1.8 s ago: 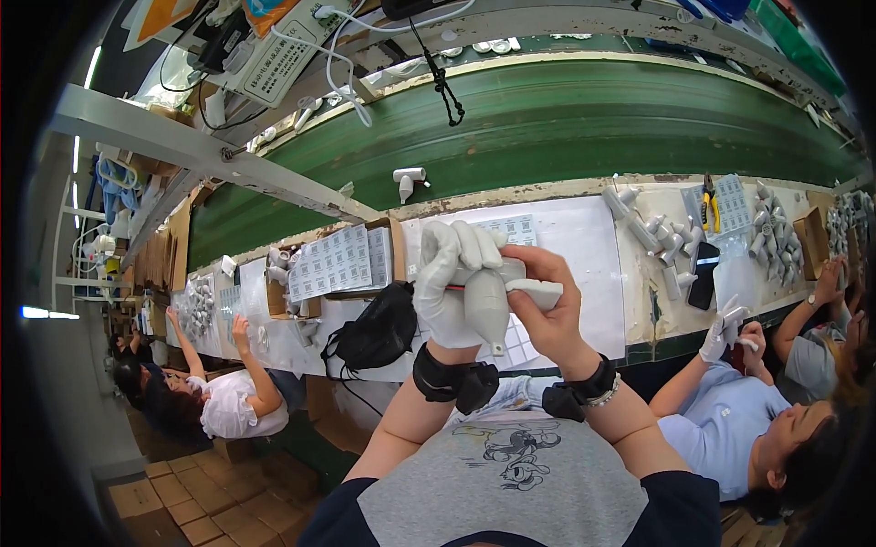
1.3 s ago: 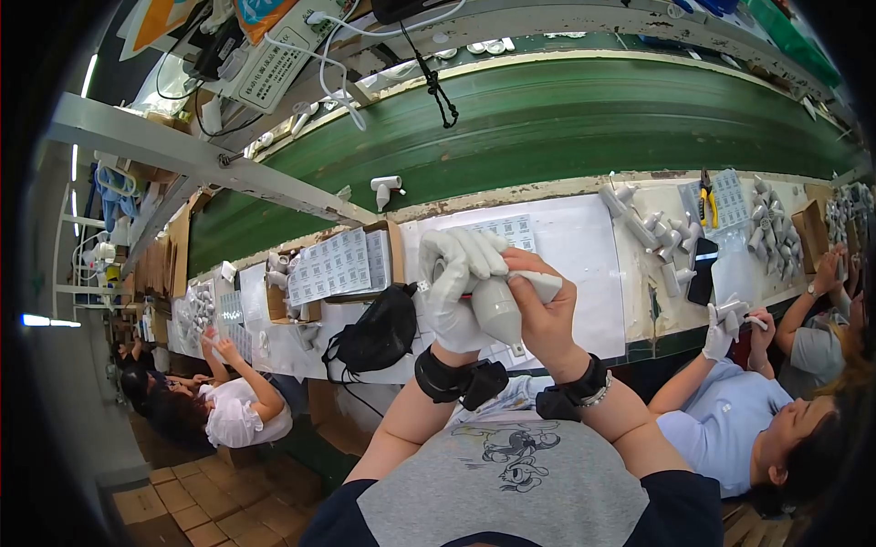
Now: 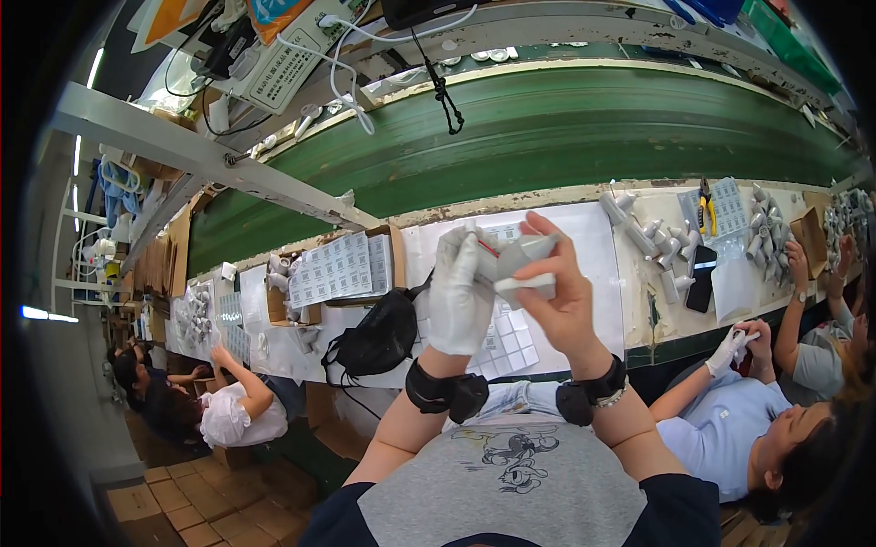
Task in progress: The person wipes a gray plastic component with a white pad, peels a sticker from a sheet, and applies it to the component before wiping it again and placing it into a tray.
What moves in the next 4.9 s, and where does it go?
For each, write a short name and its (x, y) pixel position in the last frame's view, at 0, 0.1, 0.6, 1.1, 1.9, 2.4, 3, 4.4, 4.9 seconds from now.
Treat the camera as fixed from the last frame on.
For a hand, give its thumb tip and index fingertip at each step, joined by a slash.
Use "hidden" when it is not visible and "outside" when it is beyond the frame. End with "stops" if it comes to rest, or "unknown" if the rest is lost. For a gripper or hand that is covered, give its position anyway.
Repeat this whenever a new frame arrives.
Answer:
gray plastic component with red wire: (513, 263) (518, 270) (521, 270) (475, 277) (471, 299) (421, 308) (423, 303) hidden (446, 288)
white wiping pad: (527, 284) (523, 274) (558, 257) (553, 293) stops
left hand: (468, 244)/(475, 231) (478, 250)/(483, 231) (541, 291)/(511, 241) (496, 285)/(478, 260) (486, 307)/(457, 270) (457, 325)/(447, 305) (452, 322)/(448, 299) unknown
right hand: (526, 282)/(526, 269) (513, 281)/(513, 268) (579, 244)/(564, 234) (548, 282)/(551, 270) (500, 312)/(497, 286) (502, 311)/(507, 300) (487, 324)/(494, 311) (481, 310)/(480, 298) (475, 332)/(473, 327)

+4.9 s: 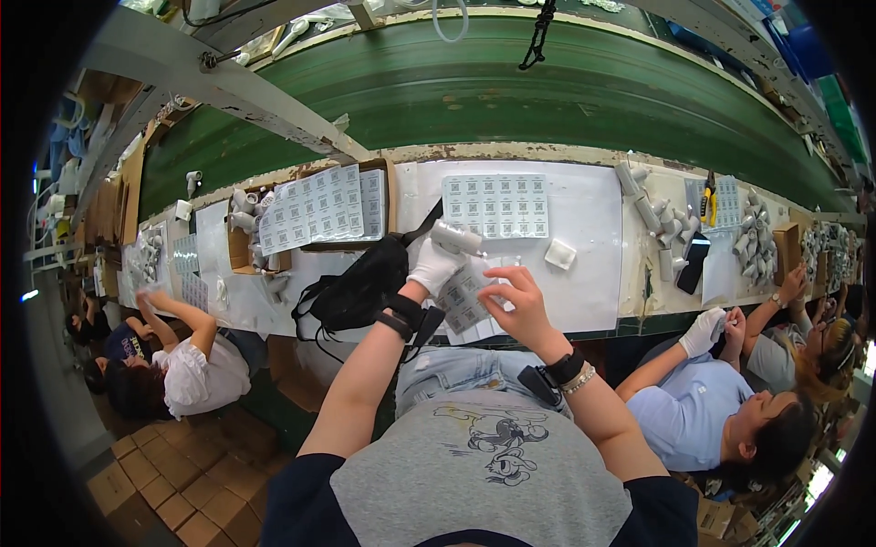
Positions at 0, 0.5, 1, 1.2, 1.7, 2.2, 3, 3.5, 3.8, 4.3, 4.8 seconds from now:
gray plastic component with red wire: (456, 239) (446, 248) (457, 250) (460, 244) (381, 268) (330, 298) (294, 288) (301, 285) stops
gray plastic component with red wire: (647, 215) (647, 215) (647, 215) (647, 215) (635, 204) (636, 188) (583, 202) (518, 244) (473, 228) (459, 280) (464, 304)
QR code sticker: (491, 283) (502, 271) (529, 251) (542, 231) hidden hidden (597, 233) (563, 270) (527, 306) (521, 286) (478, 302)
left hand: (471, 258)/(464, 236) (465, 263)/(461, 231) (475, 276)/(468, 249) (473, 271)/(466, 249) (402, 280)/(400, 285) (341, 299)/(354, 311) (297, 286)/(302, 291) (477, 251)/(475, 212) (498, 256)/(476, 209) (473, 305)/(482, 253) (474, 324)/(499, 269)
right hand: (489, 292)/(489, 287) (511, 269)/(511, 262) (540, 248)/(542, 234) (544, 246)/(552, 224) (624, 217)/(641, 206) (644, 211)/(654, 200) (603, 202)/(598, 201) (558, 226)/(527, 226) (536, 257)/(516, 253) (539, 272)/(549, 240) (496, 290)/(515, 255)

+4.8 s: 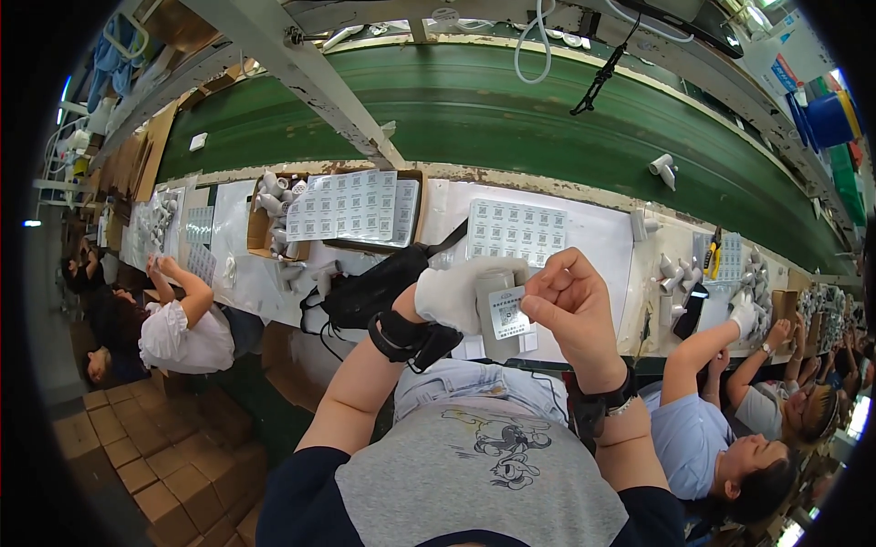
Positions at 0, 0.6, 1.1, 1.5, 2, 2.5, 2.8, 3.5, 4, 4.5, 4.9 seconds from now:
gray plastic component with red wire: (497, 312) (497, 315) (497, 312) (497, 306) (497, 288) (515, 278) (522, 275) (528, 277) (544, 273) (534, 266) (535, 271)
white wiping pad: (570, 286) (570, 286) (570, 286) (570, 286) (570, 286) (570, 286) (570, 286) (560, 287) (601, 285) (547, 274) (555, 279)
QR code sticker: (509, 312) (505, 309) (505, 306) (502, 300) (493, 278) (517, 262) (526, 268) hidden hidden hidden hidden
left hand: (495, 335)/(525, 288) (489, 340)/(533, 279) (487, 336)/(532, 280) (491, 337)/(529, 272) (493, 314)/(514, 246) (507, 306)/(522, 245) (518, 303)/(526, 254) (524, 308)/(525, 263) (537, 317)/(534, 247) (539, 307)/(529, 249) (540, 312)/(532, 256)
right hand: (528, 303)/(547, 275) (522, 301)/(544, 265) (521, 298)/(545, 264) (533, 286)/(545, 257) (482, 330)/(502, 252) (497, 334)/(526, 240) (494, 335)/(509, 262) (559, 292)/(567, 278) (591, 281)/(604, 275) (537, 268)/(550, 243) (551, 267)/(549, 244)

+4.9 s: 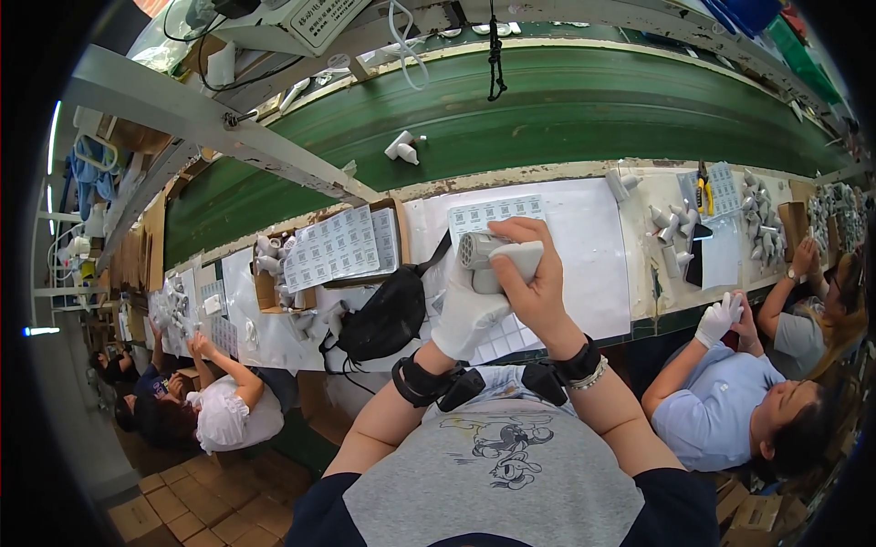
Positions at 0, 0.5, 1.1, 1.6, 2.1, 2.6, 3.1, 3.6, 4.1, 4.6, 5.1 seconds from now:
gray plastic component with red wire: (486, 258) (493, 261) (478, 254) (518, 285) (516, 280) (511, 281) (497, 266) (528, 285) (506, 248) (487, 234) (484, 235)
white wiping pad: (517, 261) (546, 270) (552, 264) (548, 254) (564, 285) (520, 252) (515, 275) (528, 232) (552, 268) (513, 252) (499, 263)
left hand: (517, 297)/(496, 246) (509, 313)/(501, 250) (493, 304)/(487, 239) (517, 301)/(490, 232) (502, 286)/(508, 241) (500, 282)/(497, 241) (490, 275)/(475, 214) (514, 289)/(524, 235) (510, 273)/(491, 218) (493, 263)/(498, 232) (461, 244)/(489, 221)
right hand: (508, 250)/(500, 230) (532, 254)/(533, 211) (552, 241)/(541, 216) (569, 221)/(544, 217) (562, 275)/(560, 262) (505, 253)/(512, 242) (502, 262)/(511, 250) (514, 235)/(525, 228) (562, 244)/(553, 235) (509, 262)/(523, 225) (501, 267)/(507, 243)

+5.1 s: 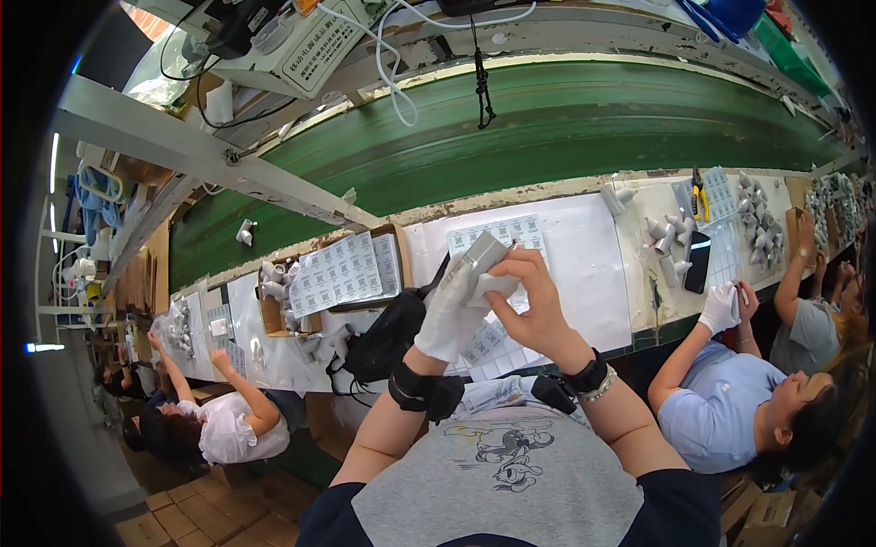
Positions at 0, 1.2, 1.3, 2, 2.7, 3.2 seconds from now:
gray plastic component with red wire: (479, 261) (516, 302) (515, 305) (513, 292) (487, 279) (501, 281)
white wiping pad: (494, 289) (557, 249) (558, 250) (558, 245) (519, 285) (535, 256)
left hand: (457, 272)/(484, 247) (507, 319)/(519, 279) (505, 319)/(519, 279) (489, 273)/(505, 262) (465, 258)/(497, 262) (490, 266)/(495, 261)
right hand: (497, 292)/(501, 269) (544, 240)/(538, 231) (548, 240)/(541, 230) (570, 233)/(550, 232) (502, 293)/(500, 266) (521, 249)/(509, 244)

